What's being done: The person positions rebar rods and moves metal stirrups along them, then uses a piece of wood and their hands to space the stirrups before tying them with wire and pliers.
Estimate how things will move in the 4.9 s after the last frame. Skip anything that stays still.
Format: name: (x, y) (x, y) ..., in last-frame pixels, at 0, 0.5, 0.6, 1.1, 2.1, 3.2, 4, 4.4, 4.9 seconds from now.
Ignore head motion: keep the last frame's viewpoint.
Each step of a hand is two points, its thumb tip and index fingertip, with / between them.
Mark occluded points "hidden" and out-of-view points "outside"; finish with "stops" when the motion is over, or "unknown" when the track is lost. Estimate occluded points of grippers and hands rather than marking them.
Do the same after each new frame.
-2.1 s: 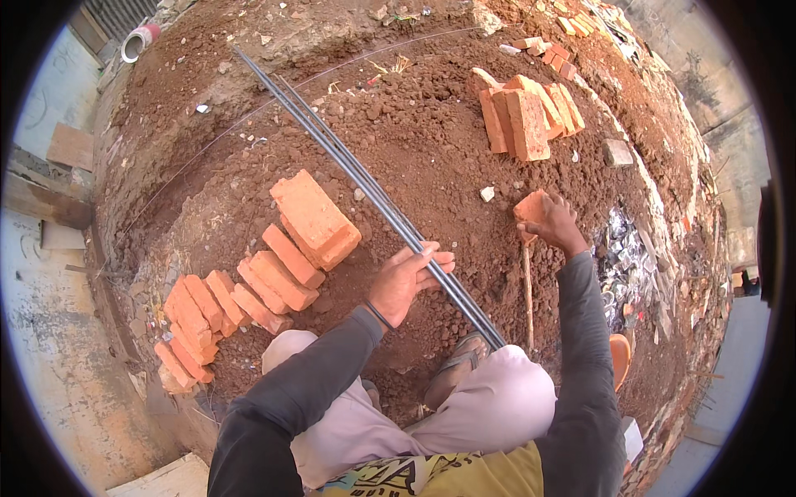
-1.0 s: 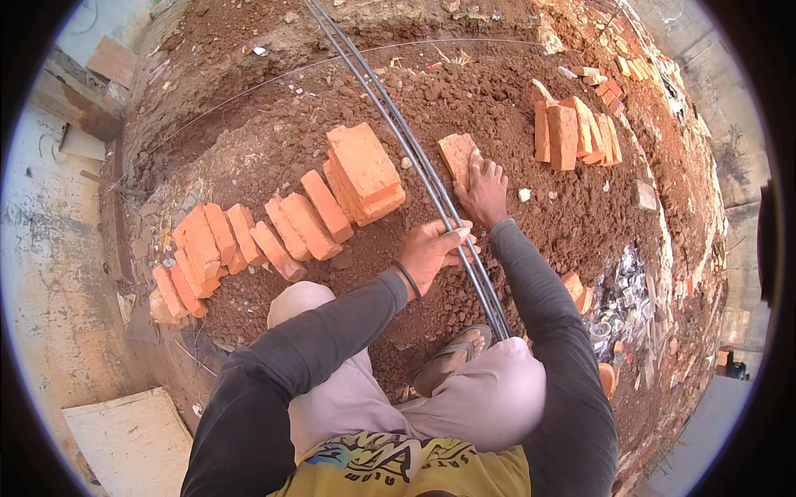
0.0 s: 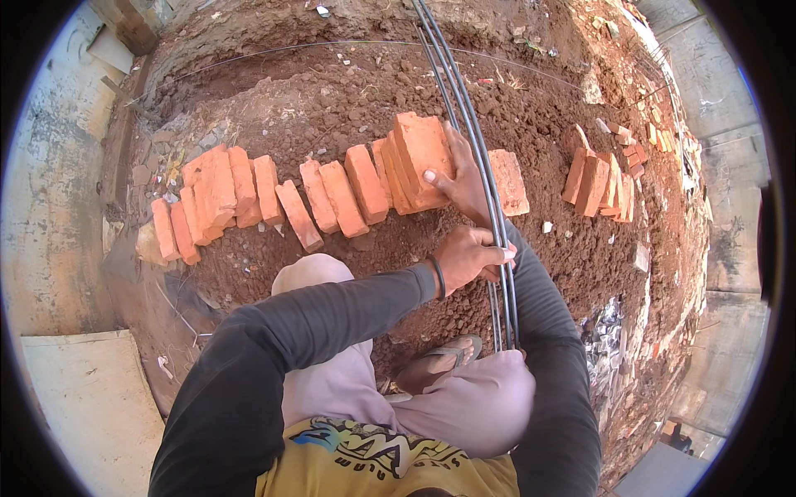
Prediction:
bundle of long steel rebar rods: (501, 255) (500, 263) (500, 266) (504, 265) (500, 272) (502, 280) (513, 268) (513, 268) (517, 289)
red clay brick: (423, 155) (421, 162) (444, 168) (453, 178) (443, 173) stops
red clay brick: (593, 185) (593, 185) (593, 185) (593, 185) (593, 185) (542, 176) (552, 182) stops
yellowish orange brick: (611, 180) (611, 180) (611, 180) (611, 180) (611, 180) (611, 180) (604, 174) (609, 192) (526, 175)
left hand: (509, 252)/(510, 254) (504, 251)/(503, 252) (510, 252)/(509, 254) (511, 254)/(512, 255) (498, 249)/(500, 247) (500, 243)/(503, 239) (511, 242)/(515, 239) stops
right hand: (425, 171)/(444, 132) (433, 187)/(436, 166) (469, 190)/(461, 176) (459, 202)/(466, 176) (507, 196)/(505, 194) (496, 197)/(524, 180) (596, 185)/(608, 183) (606, 202)/(615, 204) (546, 185)/(538, 183)

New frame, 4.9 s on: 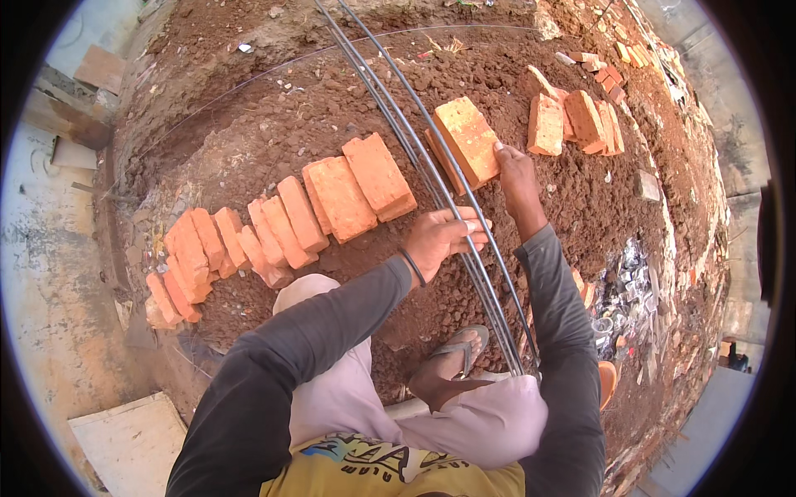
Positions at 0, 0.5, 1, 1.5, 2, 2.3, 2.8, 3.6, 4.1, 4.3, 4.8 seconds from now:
bundle of long steel rebar rods: (488, 273) (484, 264) (483, 263) (486, 266) (472, 260) (476, 262) (489, 269) (458, 291) (470, 299) (466, 278) (493, 271)
red clay brick: (545, 124) (545, 124) (545, 124) (545, 124) (535, 118) (539, 109) (404, 153) (373, 163) stops
thin round wooden stick: (531, 299) (531, 299) (531, 299) (531, 299) (531, 299) (531, 299) (531, 299) (531, 299) (531, 299) (526, 299) (507, 136)
left hand: (469, 222)/(479, 217) (467, 223)/(478, 219) (469, 221)/(480, 217) (468, 221)/(478, 214) (456, 227)/(469, 223) (457, 228)/(472, 222) (453, 242)/(473, 232) (427, 226)/(442, 212) (442, 205)/(450, 188) (460, 214)/(469, 201) (477, 216)/(491, 207)
right hand: (496, 144)/(490, 144) (452, 170)/(468, 132) (473, 165)/(488, 121) (464, 163)/(484, 124) (520, 134)/(553, 131) (548, 128)/(551, 121) (413, 179)/(429, 139) (576, 259)/(581, 250) (552, 333)/(550, 340) (518, 320)/(525, 320) (546, 171)/(539, 150)

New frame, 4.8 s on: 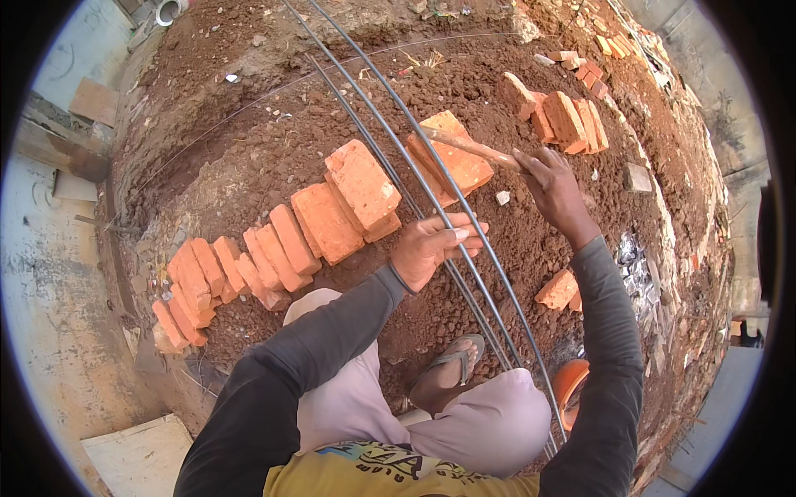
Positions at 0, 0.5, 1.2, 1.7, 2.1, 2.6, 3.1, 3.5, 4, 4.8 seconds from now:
bundle of long steel rebar rods: (485, 280) (472, 276) (523, 363) (523, 363) (523, 363) (523, 363) (497, 331) (517, 368) (520, 386) (503, 332)
thin round wooden stick: (479, 149) (394, 171) (589, 271) (589, 271) (589, 271) (589, 271) (441, 184) (469, 178) (417, 194) (334, 363)
left hand: (456, 230)/(471, 220) (451, 232)/(461, 225) (499, 256)/(516, 243) unknown
right hand: (525, 179)/(516, 158) (477, 168)/(472, 134) (666, 423)/(679, 412) unknown

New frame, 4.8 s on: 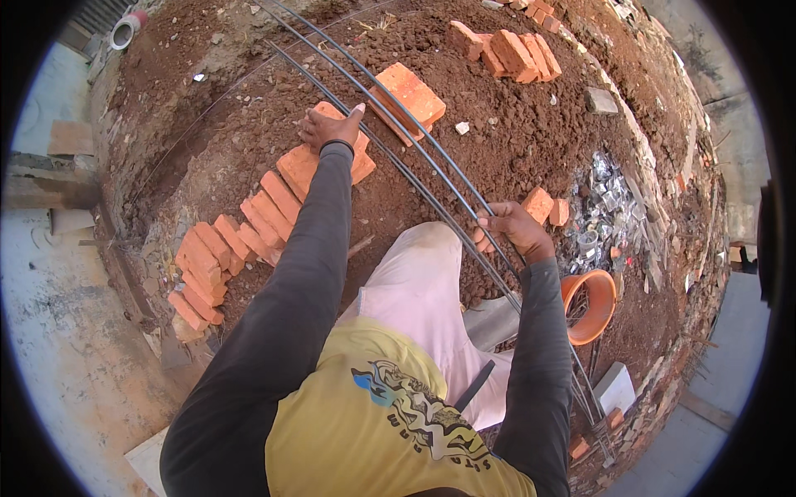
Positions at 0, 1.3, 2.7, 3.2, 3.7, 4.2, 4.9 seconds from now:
bundle of long steel rebar rods: (491, 248) (521, 254) (525, 259) (526, 250) (515, 256) (485, 267) (511, 279)
yellowish orange brick: (409, 96) (306, 91) (233, 156) (233, 156) (233, 156) (233, 156) hidden
red clay brick: (338, 128) (356, 248) (344, 234) (340, 246) stops
thin round wooden stick: (354, 250) (354, 250) (354, 250) (350, 269) (384, 112) (401, 108) (367, 121)
left hand: (360, 112)/(307, 113) (298, 113)/(295, 78) (349, 253)/(346, 220) (340, 290)/(336, 282) (373, 133)/(365, 122) (364, 132)/(359, 117) (504, 182)/(516, 162)
right hand: (482, 219)/(478, 224) (503, 206)/(498, 209) (492, 217)/(487, 221) (484, 224)/(480, 228) (479, 222)/(476, 228) (475, 227)/(472, 232) (563, 452)/(561, 449)

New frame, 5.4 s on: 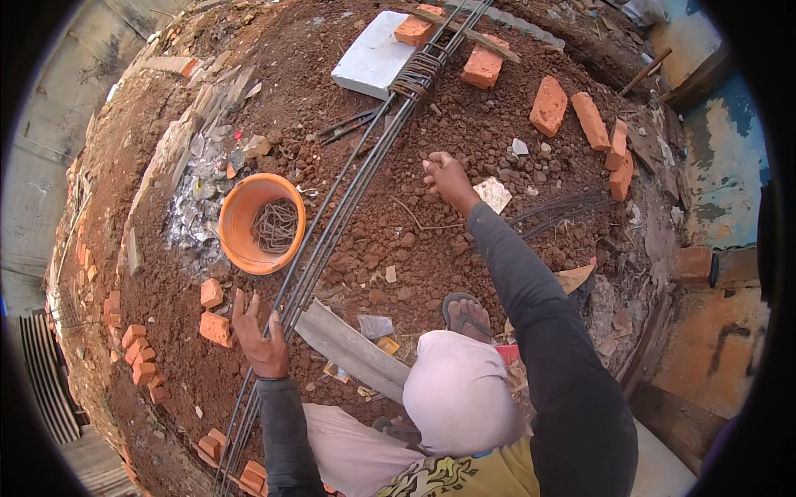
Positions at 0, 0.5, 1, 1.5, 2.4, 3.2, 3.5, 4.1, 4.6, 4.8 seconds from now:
bundle of long steel rebar rods: (330, 230) (330, 230) (330, 230) (330, 230) (330, 230) (330, 230) (330, 230) (411, 215) stops
left hand: (269, 317)/(252, 298) (368, 401)/(350, 368) (424, 348)/(402, 315) (335, 378)/(321, 357) (396, 201)/(404, 207) (402, 184)/(404, 192) (348, 125)/(344, 132) (391, 159)/(391, 165) (387, 166)/(388, 172) (386, 165)/(386, 174)
right hand: (424, 164)/(427, 162) (540, 359)/(540, 359) (599, 274)/(593, 281) (595, 199)/(590, 207) (468, 58)/(467, 65) (489, 17)/(485, 25) (481, 32)/(477, 38) (483, 21)/(481, 26) stops

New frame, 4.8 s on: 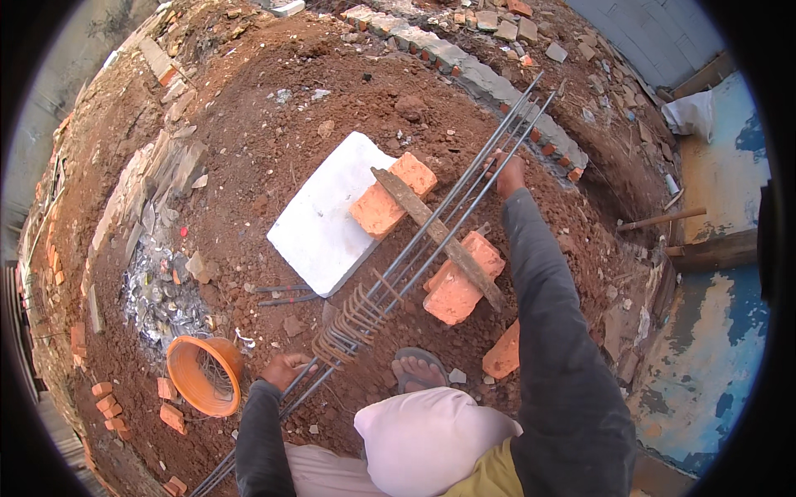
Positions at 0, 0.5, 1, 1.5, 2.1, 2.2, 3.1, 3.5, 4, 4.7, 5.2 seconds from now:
bundle of long steel rebar rods: (354, 321) (347, 311) (344, 317) (346, 319) (343, 314) (342, 310) (364, 284) (366, 282) (378, 275) (374, 277) (348, 313)
left hand: (315, 367)/(315, 370) (303, 372)/(308, 368) (307, 370)/(308, 371) (307, 360)/(312, 366) (322, 362)/(325, 360) (320, 368)/(320, 362) (422, 269)/(412, 268) (428, 260)/(419, 258) (411, 244)/(401, 248) (412, 247)/(405, 247) (302, 318)/(293, 311)
right hand: (499, 149)/(496, 152) (505, 149)/(496, 151) (513, 143)/(503, 144) (484, 176)/(472, 178) (487, 162)/(474, 160) (489, 163)/(477, 162) (481, 171)/(474, 168) (478, 172)/(473, 168) (480, 173)/(473, 169) (475, 174)/(470, 169) (473, 180)/(465, 176)

